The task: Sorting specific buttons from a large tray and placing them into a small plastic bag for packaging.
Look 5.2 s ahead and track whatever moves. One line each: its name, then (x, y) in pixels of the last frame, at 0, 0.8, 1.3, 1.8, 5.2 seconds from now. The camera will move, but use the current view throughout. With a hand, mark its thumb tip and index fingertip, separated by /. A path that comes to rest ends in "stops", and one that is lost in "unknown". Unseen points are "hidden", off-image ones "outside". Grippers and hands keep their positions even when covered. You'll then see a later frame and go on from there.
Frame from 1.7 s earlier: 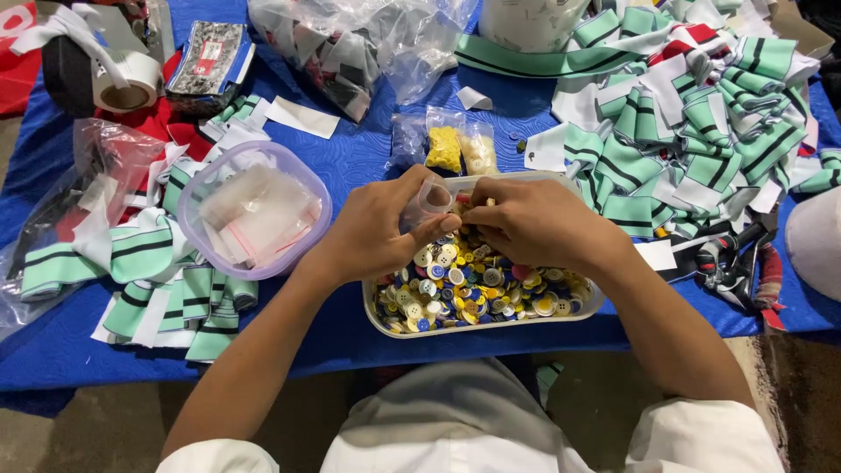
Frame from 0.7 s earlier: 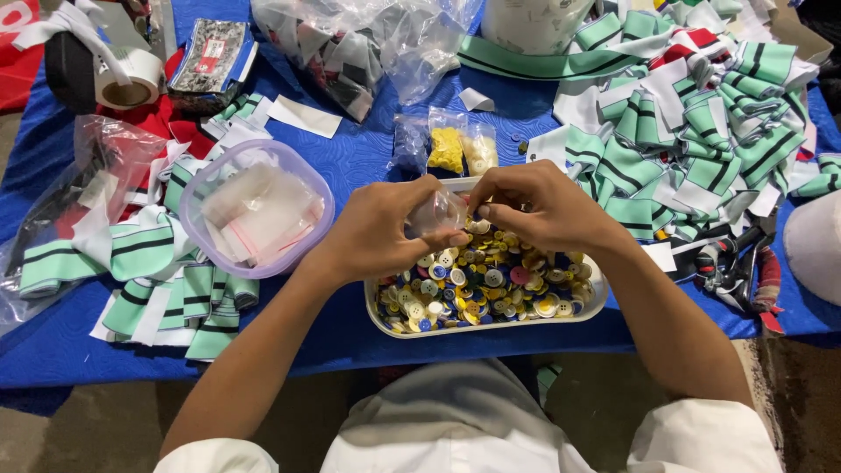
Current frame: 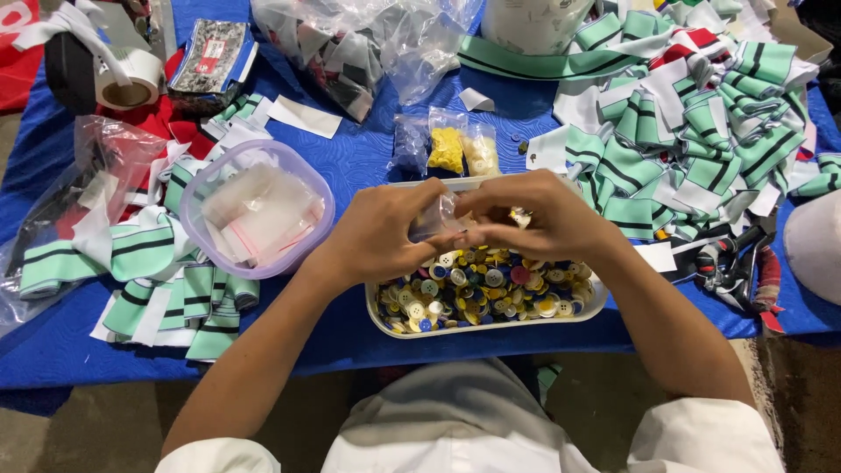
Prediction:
small clear zip bag: (438, 217) (445, 200) (449, 197) (453, 208) (439, 207)
left hand: (466, 240)/(449, 208) (452, 229)/(452, 210) (444, 234)/(463, 167) (460, 241)/(465, 185) (457, 225)/(451, 188)
right hand: (469, 227)/(453, 218) (476, 208)/(464, 204) (476, 208)/(468, 202) (475, 224)/(467, 220) unknown

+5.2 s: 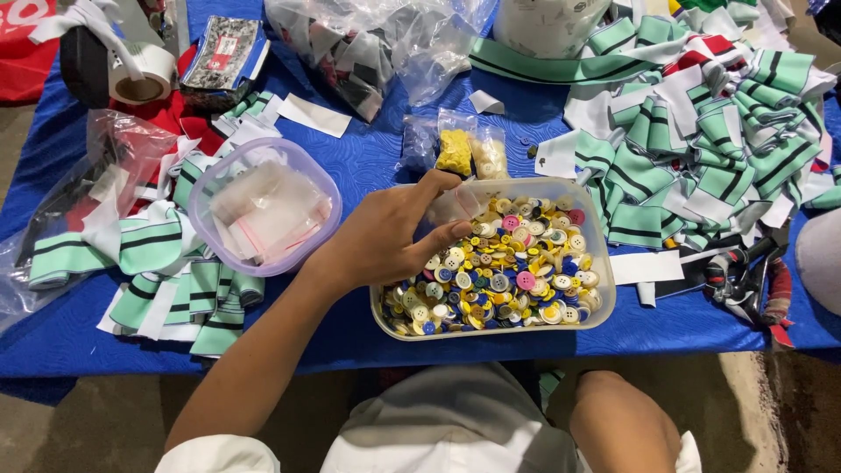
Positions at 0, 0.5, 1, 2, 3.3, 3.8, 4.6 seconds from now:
small clear zip bag: (449, 208) (450, 207) (450, 206) (453, 206) (456, 224) stops
left hand: (468, 226)/(462, 189) (467, 226)/(461, 188) (468, 225)/(463, 190) (470, 228)/(464, 190) (476, 242)/(479, 210) stops

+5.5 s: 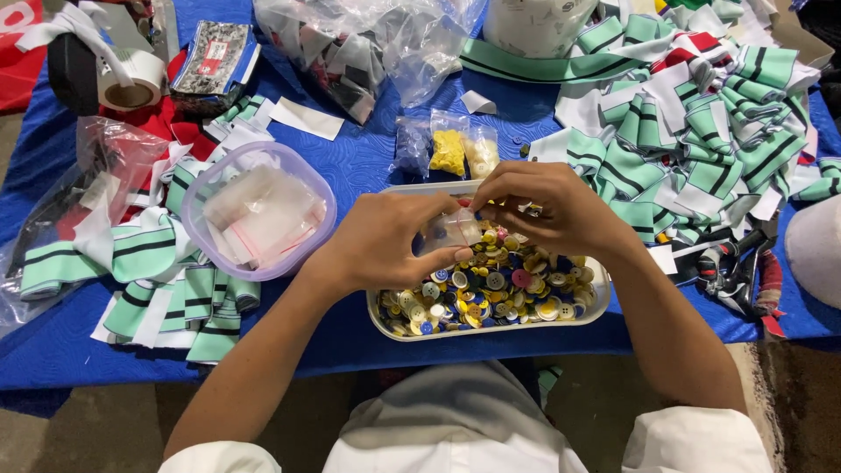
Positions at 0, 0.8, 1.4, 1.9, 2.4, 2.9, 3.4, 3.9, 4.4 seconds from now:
small clear zip bag: (448, 231) (448, 229) (449, 228) (448, 220) (444, 219) (442, 212) (448, 222) (445, 233) (454, 210)
left hand: (468, 253)/(465, 213) (467, 249)/(463, 215) (467, 245)/(462, 216) (466, 236)/(466, 209) (465, 233)/(462, 209) (462, 227)/(459, 208) (467, 239)/(464, 212) (468, 252)/(464, 216) (452, 247)/(465, 179)
right hand: (484, 211)/(468, 208) (491, 209)/(475, 202) (485, 249)/(465, 230) (490, 233)/(469, 222) (481, 248)/(474, 243) (453, 283)/(440, 274) (490, 234)/(479, 233) (477, 225)/(459, 225) (491, 210)/(478, 210)

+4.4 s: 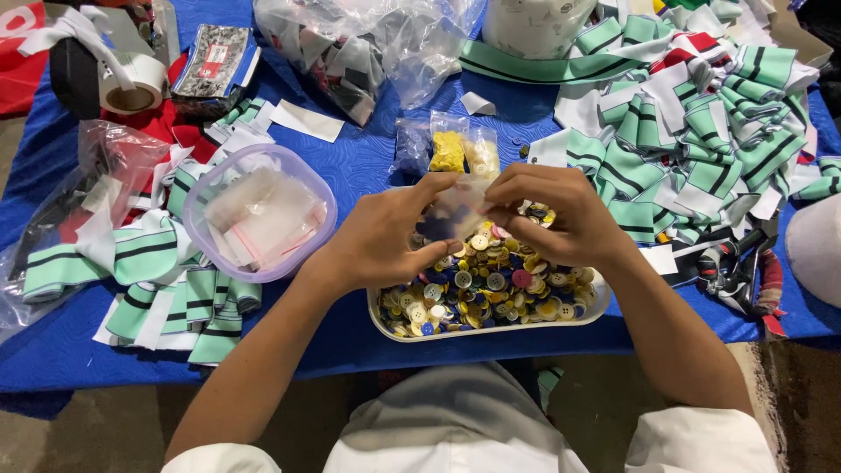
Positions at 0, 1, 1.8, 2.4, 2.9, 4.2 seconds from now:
left hand: (452, 247)/(465, 179) (454, 243)/(460, 218) (451, 244)/(455, 219) (454, 242)/(455, 214) (463, 247)/(468, 190) (468, 235)/(459, 210)
right hand: (490, 210)/(477, 210) (486, 219)/(472, 213) (484, 226)/(475, 220) (485, 225)/(476, 225) (485, 234)/(461, 223) (476, 260)/(455, 251)

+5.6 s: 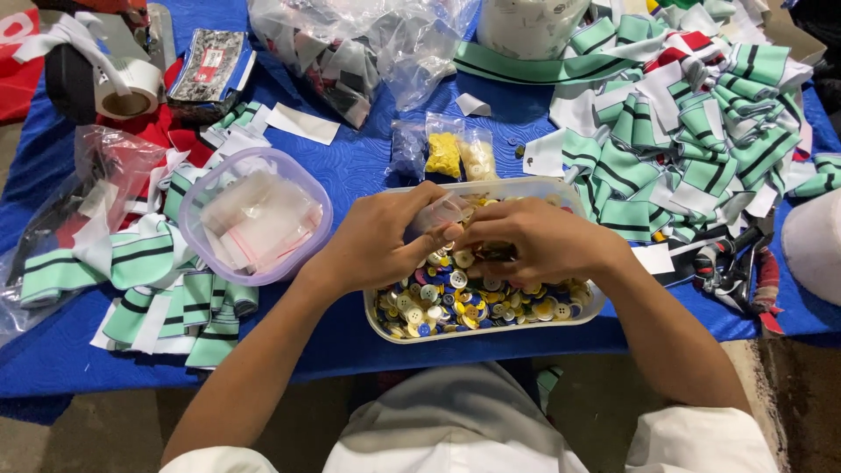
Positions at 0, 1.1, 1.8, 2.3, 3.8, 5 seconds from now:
left hand: (457, 227)/(450, 209) (460, 229)/(452, 211) (460, 230)/(451, 210) (461, 229)/(451, 209) (461, 232)/(454, 211) (455, 255)/(465, 190)
right hand: (469, 269)/(463, 252) (495, 214)/(468, 213) (481, 250)/(454, 239) (490, 226)/(460, 219) (484, 245)/(469, 245) (479, 224)/(465, 220)

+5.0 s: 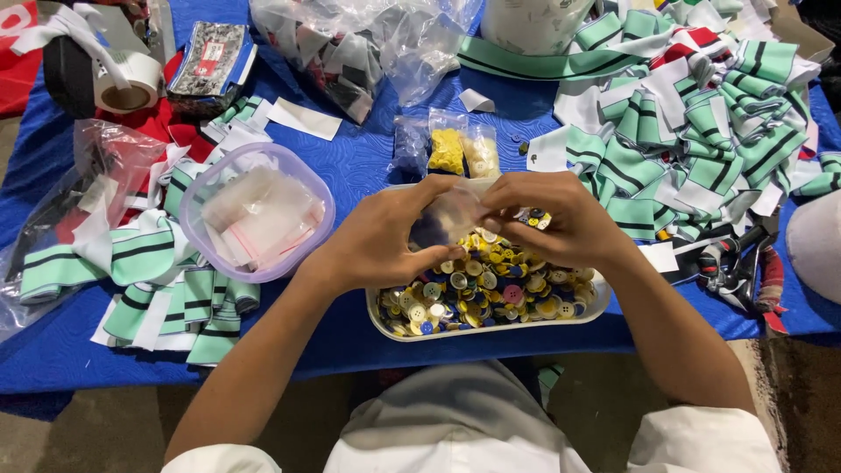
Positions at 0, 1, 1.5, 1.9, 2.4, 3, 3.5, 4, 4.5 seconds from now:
small clear zip bag: (445, 218) (449, 201) (437, 206) (438, 209) (440, 207) (441, 209) (445, 227) (441, 221) (447, 205)
left hand: (458, 253)/(469, 187) (455, 230)/(462, 171) (465, 229)/(454, 192) (464, 231)/(453, 194) (462, 228)/(455, 194) (462, 237)/(456, 197) (460, 254)/(462, 210) (465, 251)/(462, 203) (448, 236)/(460, 197)
right hand: (483, 221)/(469, 218) (502, 197)/(484, 181) (479, 259)/(456, 239) (487, 226)/(462, 222) (475, 249)/(460, 246) (474, 254)/(472, 249) (484, 221)/(470, 216) (479, 229)/(466, 225) (486, 216)/(470, 209)

